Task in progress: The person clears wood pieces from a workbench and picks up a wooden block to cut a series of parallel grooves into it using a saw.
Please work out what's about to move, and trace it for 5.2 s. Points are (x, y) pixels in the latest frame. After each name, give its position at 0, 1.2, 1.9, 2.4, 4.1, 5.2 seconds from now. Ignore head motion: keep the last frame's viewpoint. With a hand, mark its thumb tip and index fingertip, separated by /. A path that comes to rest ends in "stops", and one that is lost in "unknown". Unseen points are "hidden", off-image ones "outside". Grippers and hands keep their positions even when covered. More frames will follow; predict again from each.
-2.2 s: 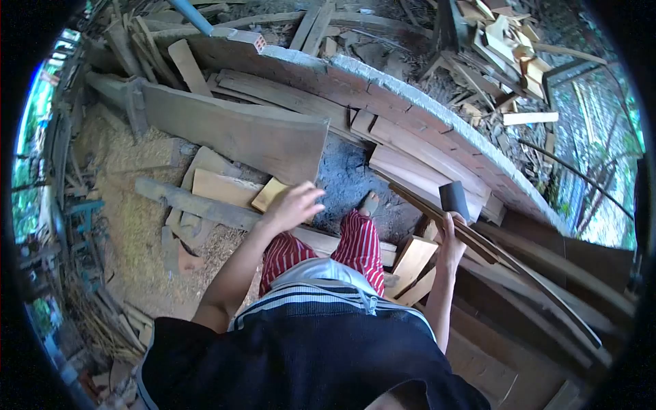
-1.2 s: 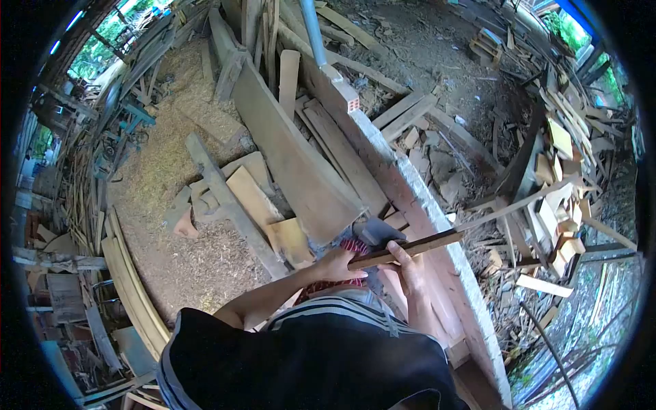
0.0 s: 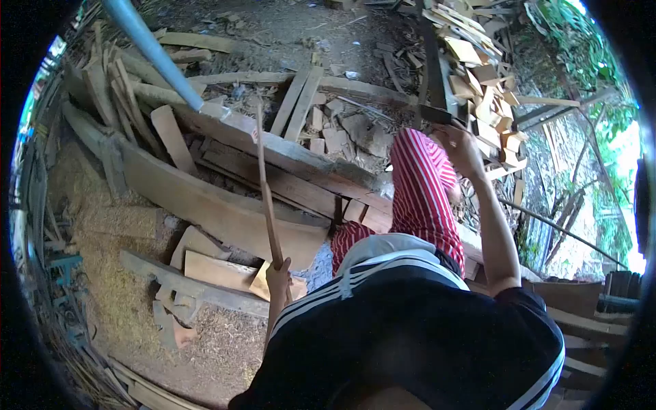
bunch of long thin wood strips: (270, 215) (285, 183) (285, 143) (314, 183) (313, 184) (282, 136)
curled black sandpaper: (436, 115) hidden hidden hidden hidden (374, 44)
left hand: (289, 259)/(285, 264) (339, 225)/(341, 231) (361, 192)/(353, 214) (364, 221)/(362, 246) (306, 180)/(311, 179) (289, 135)/(284, 136)
right hand: (440, 136)/(437, 130) (420, 130)/(413, 124) (424, 108)/(416, 103) (422, 107)/(415, 101) (375, 92)/(370, 92) (378, 46)/(378, 46)

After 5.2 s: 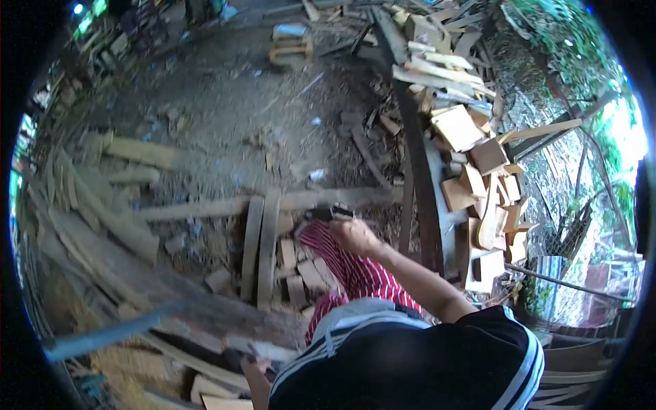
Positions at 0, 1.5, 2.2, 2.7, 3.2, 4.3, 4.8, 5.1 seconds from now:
curled black sandpaper: (326, 213) (335, 20) (369, 27) (428, 60) stops
left hand: (255, 354)/(250, 350) (341, 14)/(343, 17) (335, 8)/(335, 16) (380, 3)/(381, 7) (394, 7)/(397, 10) (397, 22)/(404, 23) (394, 20)/(396, 22) (393, 18)/(396, 19)
right hand: (331, 232)/(332, 229) (338, 15)/(336, 20) (368, 20)/(370, 25) (416, 45)/(424, 48) (421, 46)/(423, 53) (405, 44)/(406, 48) (418, 49)/(420, 53) (410, 47)/(415, 55)

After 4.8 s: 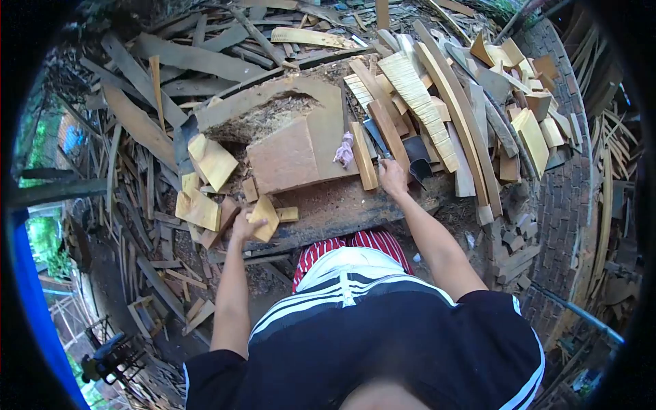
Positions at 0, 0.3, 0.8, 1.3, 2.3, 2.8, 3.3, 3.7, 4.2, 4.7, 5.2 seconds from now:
small yellow trapezoid wood piece with markings: (263, 217) (254, 220) (247, 206) (244, 211) stops
long metal file with pink wrapped handle: (343, 141) (343, 141) (339, 142) (360, 131) (353, 146) (364, 158) (379, 167) (343, 163) (317, 168) (321, 163) (321, 162)
yellow board with jagged notched end: (197, 205) (197, 205) (197, 205) (197, 205) (199, 205) (260, 180) (297, 164) stops
left hand: (265, 221)/(255, 212) (253, 224)/(242, 214) (259, 225)/(248, 211) (260, 246)/(250, 236) (203, 210)/(201, 215) (255, 193)/(255, 186) (303, 183)/(285, 176) (306, 183)/(291, 174) (310, 177)/(265, 163) unknown
right hand: (380, 167)/(382, 162) (362, 182)/(375, 168) (338, 136)/(350, 137) (364, 135)/(360, 138) (369, 166)/(365, 175) (379, 153)/(372, 161) (401, 170)/(395, 173) (366, 185)/(367, 184) (350, 192)/(356, 191) stops

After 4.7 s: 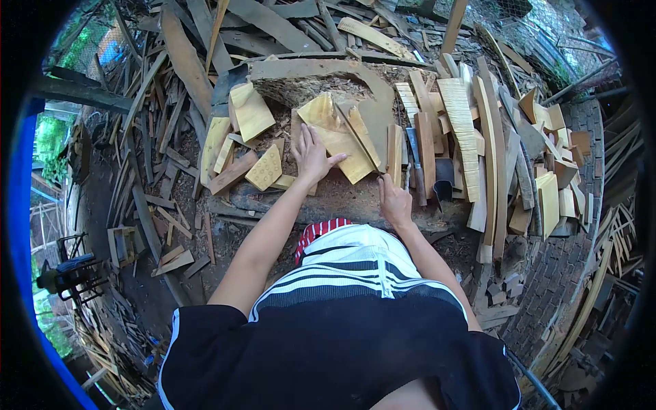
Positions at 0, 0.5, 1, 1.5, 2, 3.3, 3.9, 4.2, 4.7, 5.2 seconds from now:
long metal file with pink wrapped handle: (363, 147) (364, 146) (363, 144) (368, 147) (383, 135) (369, 126) (368, 128) (369, 125) (331, 113) (271, 128)
yellow board with jagged notched end: (338, 137) (337, 137) (338, 136) (339, 135) (339, 135) (339, 135) (339, 135) (342, 136) (312, 142) (258, 136)
yellow rectangular board: (251, 112) (251, 112) (251, 112) (251, 112) (254, 109) (218, 148) (241, 161) (242, 160) (217, 155) (209, 165)
right hand: (380, 181)/(386, 184) (379, 181)/(385, 183) (380, 181)/(385, 181) (382, 185)/(386, 178) (387, 172)/(390, 172) (373, 153)/(376, 170) (370, 153)/(369, 163) (367, 157)/(366, 163) (336, 150)/(339, 154) (294, 147)/(292, 151)

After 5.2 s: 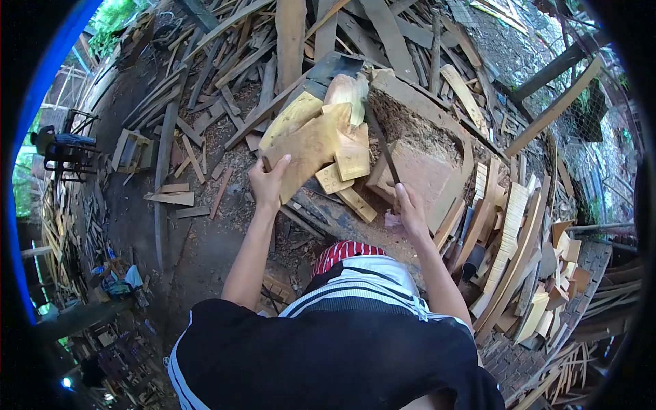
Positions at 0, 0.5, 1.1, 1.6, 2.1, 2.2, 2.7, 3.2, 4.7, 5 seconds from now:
long metal file with pink wrapped handle: (385, 154) (463, 189) (454, 198) (444, 186) (440, 177) (439, 178) (436, 182) (436, 188) (426, 193) (421, 186)
yellow rectangular board: (305, 150) (408, 175) (335, 116) (305, 157) (307, 163) (310, 164) (287, 157) (291, 157) (296, 158) (297, 159)
left hand: (288, 158)/(278, 148) (376, 167)/(376, 162) (319, 147)/(315, 126) (304, 193)/(302, 176) (301, 181)/(294, 178) (304, 181)/(303, 180) (285, 166)/(286, 166) (293, 171)/(298, 180) (302, 189)/(302, 191) (302, 196)/(301, 194)
right hand: (400, 186)/(391, 185) (458, 223)/(451, 218) (451, 232)/(445, 228) (444, 220)/(436, 217) (440, 212)/(432, 209) (438, 213)/(431, 210) (437, 215)/(430, 212) (437, 219)/(431, 216) (434, 224)/(431, 225) (428, 219)/(428, 220)

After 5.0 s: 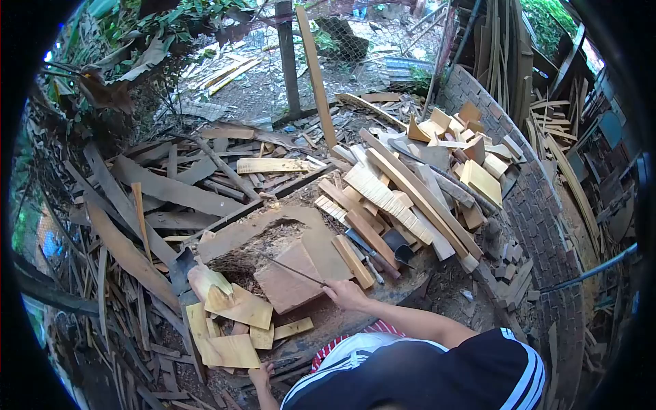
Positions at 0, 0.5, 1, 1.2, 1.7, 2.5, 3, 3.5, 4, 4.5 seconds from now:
short wooden block with parallel grooves: (331, 209) (331, 209) (331, 209) (331, 209) (331, 209) (331, 209) (331, 209) (323, 208) (330, 193) (317, 266)
left hand: (265, 363)/(264, 363) (264, 359)/(260, 356) (258, 359)/(260, 358) (266, 359)/(267, 358) (310, 348)/(295, 337) (326, 344)/(316, 335) (314, 287)/(287, 279) (317, 287)/(291, 278) (317, 287)/(292, 277) (308, 302)/(283, 292)
right hand: (324, 288)/(327, 287) (323, 284)/(324, 278) (346, 281)/(344, 265) (376, 262)/(377, 248) (446, 220)/(452, 216) (373, 244)/(373, 232) (337, 215)/(333, 208) (326, 212)/(328, 206) (337, 193)/(335, 183) (334, 244)/(328, 247)

